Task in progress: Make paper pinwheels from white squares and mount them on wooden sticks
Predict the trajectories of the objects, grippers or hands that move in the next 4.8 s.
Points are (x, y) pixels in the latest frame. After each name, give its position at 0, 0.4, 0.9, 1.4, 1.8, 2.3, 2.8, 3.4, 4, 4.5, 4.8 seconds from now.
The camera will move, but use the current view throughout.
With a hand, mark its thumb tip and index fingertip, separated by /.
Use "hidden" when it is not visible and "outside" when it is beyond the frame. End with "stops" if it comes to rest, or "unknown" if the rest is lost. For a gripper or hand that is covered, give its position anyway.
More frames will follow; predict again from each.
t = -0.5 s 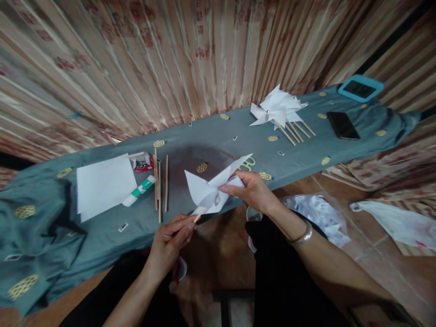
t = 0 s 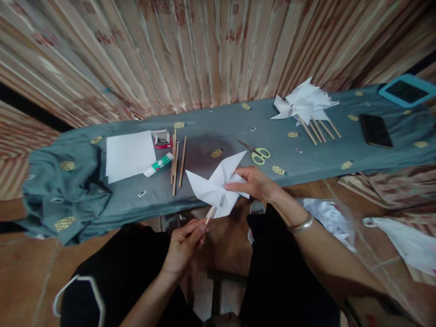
right hand: (224, 190)/(223, 186) (216, 185)/(218, 184) (216, 186)/(217, 183) (215, 186)/(218, 183) (215, 186)/(218, 182) stops

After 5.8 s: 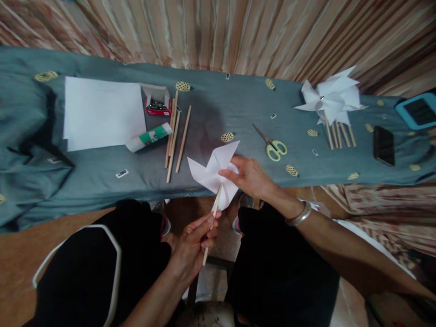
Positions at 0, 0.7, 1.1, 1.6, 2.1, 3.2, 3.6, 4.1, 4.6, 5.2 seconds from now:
white paper pinwheel: (217, 174) (217, 175) (218, 174) (219, 173) (219, 174) (218, 174) (219, 174) (220, 173) (220, 171) (223, 167)
wooden stick: (213, 225) (211, 229) (212, 228) (210, 225) (210, 226) (210, 215) (210, 221) (210, 220) stops
left hand: (219, 219)/(221, 214) (218, 220)/(220, 216) (219, 220)/(221, 215) (218, 219)/(221, 214) (217, 218)/(220, 214) (214, 214)/(218, 213) (215, 215)/(219, 213) (216, 215)/(220, 212) (216, 216)/(220, 212) (219, 210)/(221, 205)
right hand: (220, 172)/(220, 169) (221, 174)/(222, 169) (220, 175)/(219, 169) (221, 175)/(218, 168) (220, 174)/(219, 170) (221, 174)/(219, 171) (221, 174)/(220, 169) (220, 172)/(220, 170) (223, 172)/(225, 171) (226, 158)/(229, 158)

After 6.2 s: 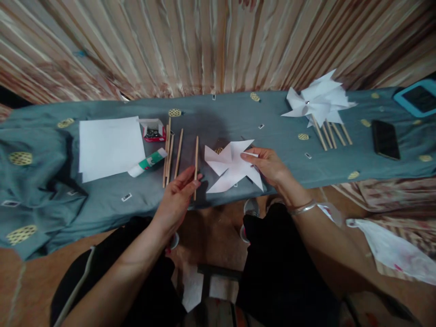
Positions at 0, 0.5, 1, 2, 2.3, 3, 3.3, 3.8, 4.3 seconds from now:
white paper pinwheel: (233, 165) (230, 154) (223, 154) (206, 155) (205, 155) (203, 152) (203, 154) (205, 155) (204, 157)
wooden stick: (196, 168) (208, 139) stops
left hand: (202, 180)/(198, 168) (213, 158)/(194, 137) (217, 159)/(215, 161) (208, 157)/(200, 155) (208, 157)/(200, 153) (206, 154)/(198, 148) (205, 155)/(197, 145) (207, 156)/(198, 149) (208, 159)/(200, 155)
right hand: (238, 157)/(241, 158) (241, 145)/(242, 149) (234, 145)/(236, 150) (232, 144)/(231, 138) (235, 156)/(225, 148) (227, 143)/(228, 146) (231, 140)/(228, 139) (236, 134)/(234, 131) (227, 143)/(228, 137)

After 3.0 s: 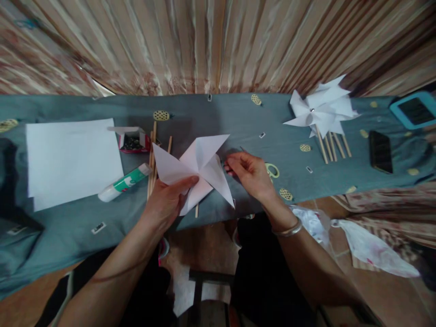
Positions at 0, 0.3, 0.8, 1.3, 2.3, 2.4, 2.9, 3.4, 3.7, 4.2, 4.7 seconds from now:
white paper pinwheel: (197, 173) (198, 174) (199, 177) (199, 180) (201, 184) (201, 185) (202, 185) (203, 185) (202, 185) (201, 185) (197, 178)
left hand: (201, 177)/(191, 167) (200, 180)/(190, 164) (203, 181)/(191, 168) (204, 183)/(193, 175) (206, 188)/(200, 182) (207, 188)/(201, 181) (209, 188)/(202, 182) (209, 188)/(203, 180) (212, 187)/(204, 182) (211, 189)/(205, 182) (202, 182)/(191, 174)
right hand: (226, 159)/(226, 161) (230, 156)/(227, 154) (238, 152)/(235, 147) (227, 164)/(229, 157) (216, 188)/(205, 188) (216, 188)/(205, 188) (216, 188)/(205, 188) (217, 188)/(207, 188) (215, 189)/(205, 190) (215, 190)/(206, 191) (234, 161)/(231, 159)

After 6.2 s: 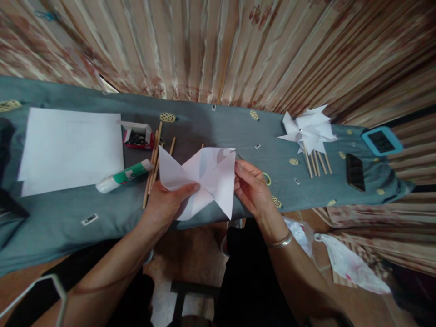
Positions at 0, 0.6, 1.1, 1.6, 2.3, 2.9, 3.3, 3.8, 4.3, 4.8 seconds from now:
left hand: (201, 184)/(189, 179) (202, 184)/(192, 179) (202, 182)/(193, 175) (202, 182)/(194, 173) (203, 184)/(196, 178) (205, 185)/(201, 179) (205, 187)/(201, 181) (206, 186)/(202, 183) stops
right hand: (234, 166)/(229, 164) (222, 178)/(218, 172) (216, 184)/(215, 170) (215, 192)/(211, 176) (216, 191)/(214, 177) (211, 187)/(210, 176) stops

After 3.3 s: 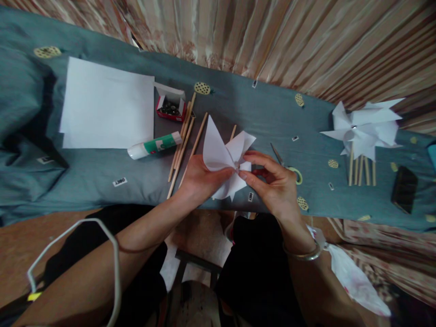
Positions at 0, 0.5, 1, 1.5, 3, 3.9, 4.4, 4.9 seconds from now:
white paper pinwheel: (230, 163) (229, 163) (230, 163) (230, 163) (236, 165) (242, 179) (247, 180) (252, 186)
left hand: (236, 170)/(231, 164) (238, 170)/(233, 166) (243, 166)/(234, 162) (242, 168)/(234, 162) (241, 171)/(229, 158) (247, 186)/(239, 181) (250, 197)/(246, 187) (260, 205)/(252, 190)
right hand: (240, 173)/(243, 160) (241, 173)/(243, 160) (242, 173)/(241, 161) (241, 173)/(242, 160) (246, 177)/(249, 154) (246, 185)/(252, 163) (249, 188)/(268, 162) (254, 190)/(271, 168)

